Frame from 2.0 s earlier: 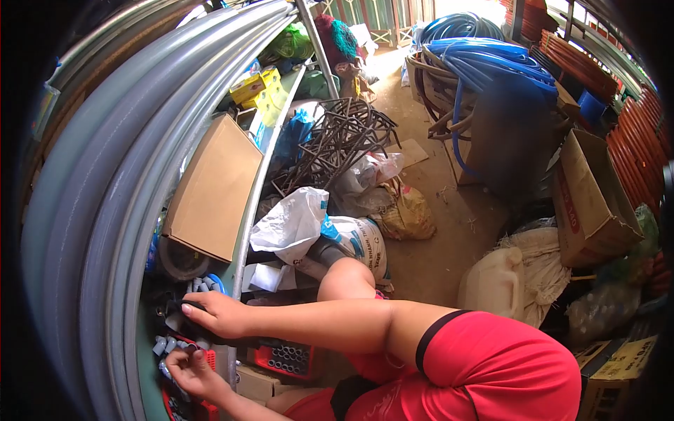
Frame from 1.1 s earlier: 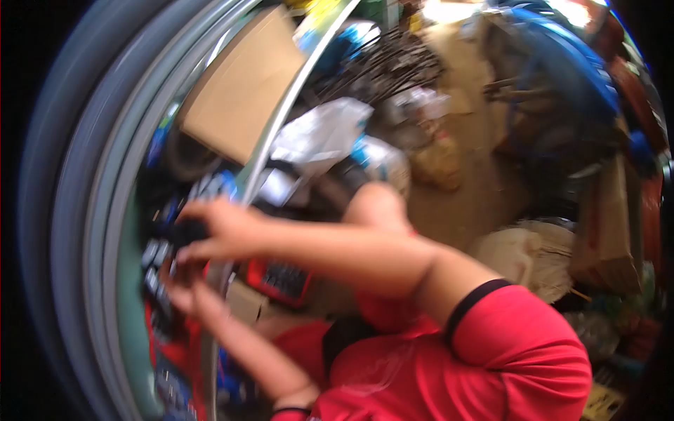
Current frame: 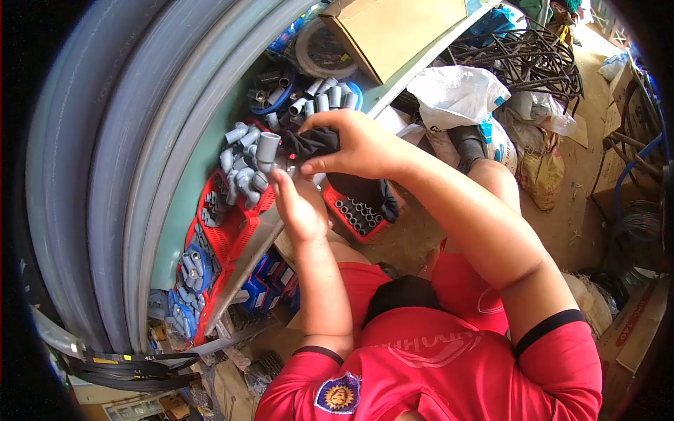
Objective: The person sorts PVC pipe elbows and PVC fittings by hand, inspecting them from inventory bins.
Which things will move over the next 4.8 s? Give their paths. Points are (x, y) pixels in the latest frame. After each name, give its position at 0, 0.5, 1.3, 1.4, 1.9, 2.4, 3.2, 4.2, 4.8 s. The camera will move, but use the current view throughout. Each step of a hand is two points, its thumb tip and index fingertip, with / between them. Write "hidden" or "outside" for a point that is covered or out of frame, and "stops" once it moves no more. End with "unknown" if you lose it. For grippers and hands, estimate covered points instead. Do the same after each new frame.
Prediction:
black cloth: (321, 145) (324, 143) (326, 154) (325, 155) (382, 78) (394, 79) (376, 90) (359, 100) (349, 106)
pair of gray PVC elbows: (272, 153) (273, 150) (295, 169) (302, 174) (355, 187) (353, 176) (357, 181) hidden hidden
left hand: (284, 164)/(274, 141) (266, 167)/(238, 158) (304, 190)/(291, 168) (311, 191)/(302, 171) (354, 196)/(353, 183) (352, 189)/(351, 174) (356, 190)/(358, 176) (231, 217)/(216, 200) (231, 205)/(218, 187)
right hand: (310, 173)/(305, 136) (302, 168)/(300, 126) (323, 169)/(305, 139) (332, 173)/(315, 147) (377, 94)/(377, 72) (393, 91)/(390, 70) (375, 100)/(377, 83) (368, 75)/(354, 71) (350, 82)/(340, 73)

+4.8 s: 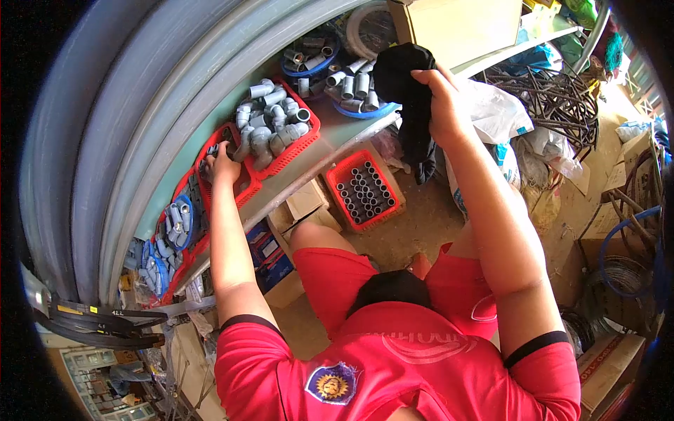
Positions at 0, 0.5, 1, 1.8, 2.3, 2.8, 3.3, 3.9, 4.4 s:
black cloth: (406, 93) (399, 99) (399, 97) (388, 120) (411, 147) (382, 121) (428, 102) (369, 167) (396, 167)
pair of gray PVC elbows: (219, 153) (221, 154) (216, 164) (380, 117) (392, 120) (372, 145) (359, 141) hidden hidden
left hand: (235, 162)/(226, 141) (235, 159)/(227, 145) (216, 164)/(212, 156) (358, 156)/(327, 122) (399, 143)/(388, 125) (389, 156)/(372, 135) (358, 151)/(355, 136) (326, 145)/(349, 124) (362, 162)/(387, 149)
right hand: (417, 70)/(406, 59) (403, 80)/(395, 64) (408, 76)/(399, 62) (397, 84)/(392, 99) (437, 68)/(412, 72) (374, 103)/(382, 89) (484, 57)/(421, 37) (354, 145)/(338, 125) (362, 117)/(382, 113)

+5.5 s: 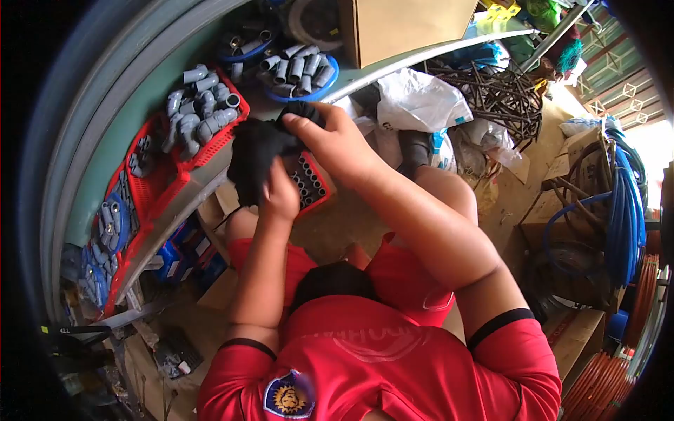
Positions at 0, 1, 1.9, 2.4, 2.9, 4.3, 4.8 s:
black cloth: (261, 149) (274, 133) (311, 100) (364, 76) (372, 70) (372, 72) (375, 75)
pair of gray PVC elbows: hidden hidden (290, 113) (289, 163) (268, 167) (282, 165) (288, 161)
left hand: (276, 150)/(279, 127) (234, 135)/(275, 135) (317, 154)/(306, 122) (292, 176)/(285, 159) (272, 178)/(269, 163) (283, 171)/(277, 157) (288, 170)/(290, 151)
right hand: (284, 122)/(285, 116) (294, 142)/(288, 103) (322, 81)/(309, 87) (393, 52)/(366, 55) (403, 44)/(374, 40) (402, 49)/(379, 45) (403, 57)/(377, 55)

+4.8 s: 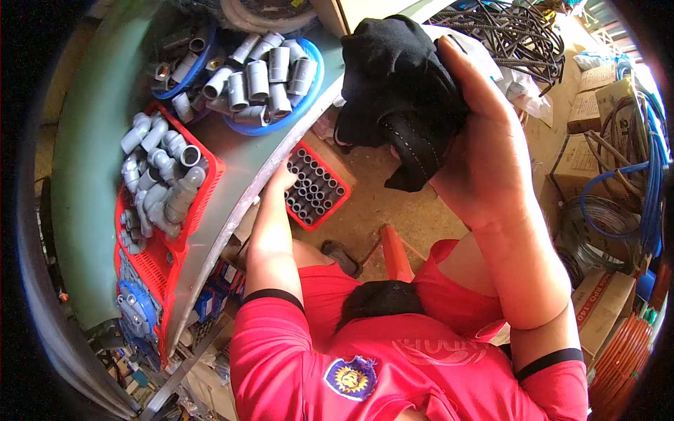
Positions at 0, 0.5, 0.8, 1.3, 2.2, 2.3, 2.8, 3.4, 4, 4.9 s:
black cloth: (402, 95) (385, 93) (396, 92) (382, 92) (331, 74) (337, 67) (304, 67) (300, 73) (184, 348) (344, 352)
pair of gray PVC elbows: hidden hidden hidden hidden (134, 240) (134, 240) (133, 244) (142, 243) (220, 336) (265, 309)
left hand: (295, 177)/(290, 153) (295, 171)/(289, 159) (295, 169)/(287, 159) (293, 167)/(282, 157) (139, 243)/(127, 235) (141, 240)/(129, 232) (144, 249)/(134, 238) (149, 244)/(139, 236) (240, 334)/(222, 327) (330, 334)/(316, 340)
right hand: (454, 50)/(396, 47) (450, 37)/(387, 25) (458, 33)/(399, 24) (434, 21)/(380, 30) (456, 19)/(335, 9) (461, 24)/(349, 1) (394, 9)/(303, 5) (377, 9)/(299, 16) (234, 369)/(180, 322) (254, 357)/(205, 284)

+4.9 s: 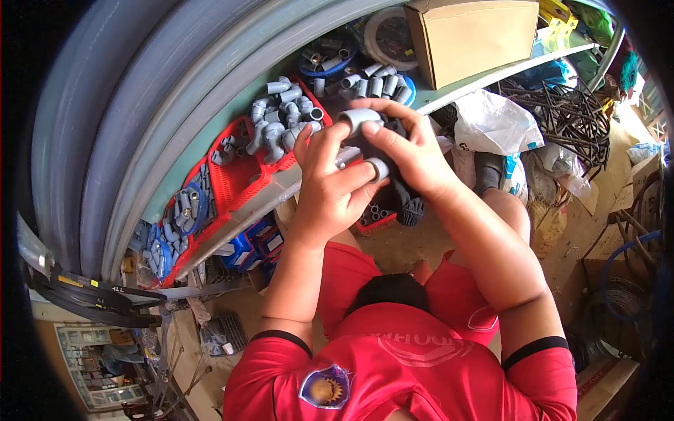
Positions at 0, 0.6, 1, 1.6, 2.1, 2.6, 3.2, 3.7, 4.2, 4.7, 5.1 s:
black cloth: (392, 174) (381, 164) (392, 159) (424, 146) (405, 155) (435, 136) (436, 148) (485, 105) (494, 97) (478, 92) (463, 90)
pair of gray PVC elbows: (365, 139) (381, 175) (346, 116) (381, 160) (402, 137) (409, 108) (411, 112) (394, 176) (371, 168) stops
left hand: (383, 181)/(377, 172) (387, 197)/(381, 186) (371, 151)/(361, 137) (383, 187)/(382, 154) (401, 166)/(384, 156) (420, 153)/(408, 141) (421, 150)/(416, 137) (399, 180)/(397, 179) (380, 181)/(370, 161) (383, 177)/(374, 158) (374, 172)/(371, 161)
right hand: (366, 125)/(355, 109) (357, 133)/(357, 119) (400, 108)/(377, 83) (455, 76)/(421, 81) (451, 98)/(406, 87) (442, 70)/(420, 86) (431, 82)/(431, 93) (520, 64)/(499, 60) (525, 59)/(503, 54) (504, 51)/(489, 56) (489, 45)/(476, 61)

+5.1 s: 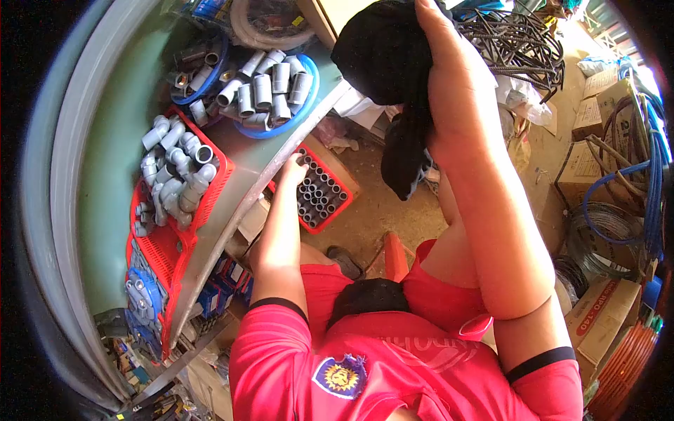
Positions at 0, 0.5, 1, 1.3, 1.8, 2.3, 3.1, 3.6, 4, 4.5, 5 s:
black cloth: (392, 76) (344, 94) (345, 96) (337, 97) (311, 101) (203, 324) (251, 265) (322, 270) (312, 177) (309, 190) (345, 176)
gray PVC elbow: hidden hidden (143, 226) (146, 223) (144, 217) (159, 231) (268, 307) (216, 284) (315, 302) (329, 302) (346, 245)
left hand: (305, 167)/(298, 154) (245, 265)/(255, 254) (170, 229)/(151, 209) (167, 222)/(149, 200) (155, 221)/(138, 214) (256, 302)/(214, 269) (292, 309)/(269, 230) (232, 350)/(213, 235) (339, 352)/(275, 231) (332, 348)/(307, 234) (349, 265)/(342, 227)
right hand: outside/(405, 13) (371, 19)/(335, 36) (365, 31)/(334, 44) (356, 27)/(322, 43) (328, 30)/(303, 49) (226, 336)/(186, 331) (239, 277)/(244, 221) (291, 222)/(219, 133) (376, 87)/(287, 106) (370, 101)/(327, 115) (366, 83)/(342, 108)

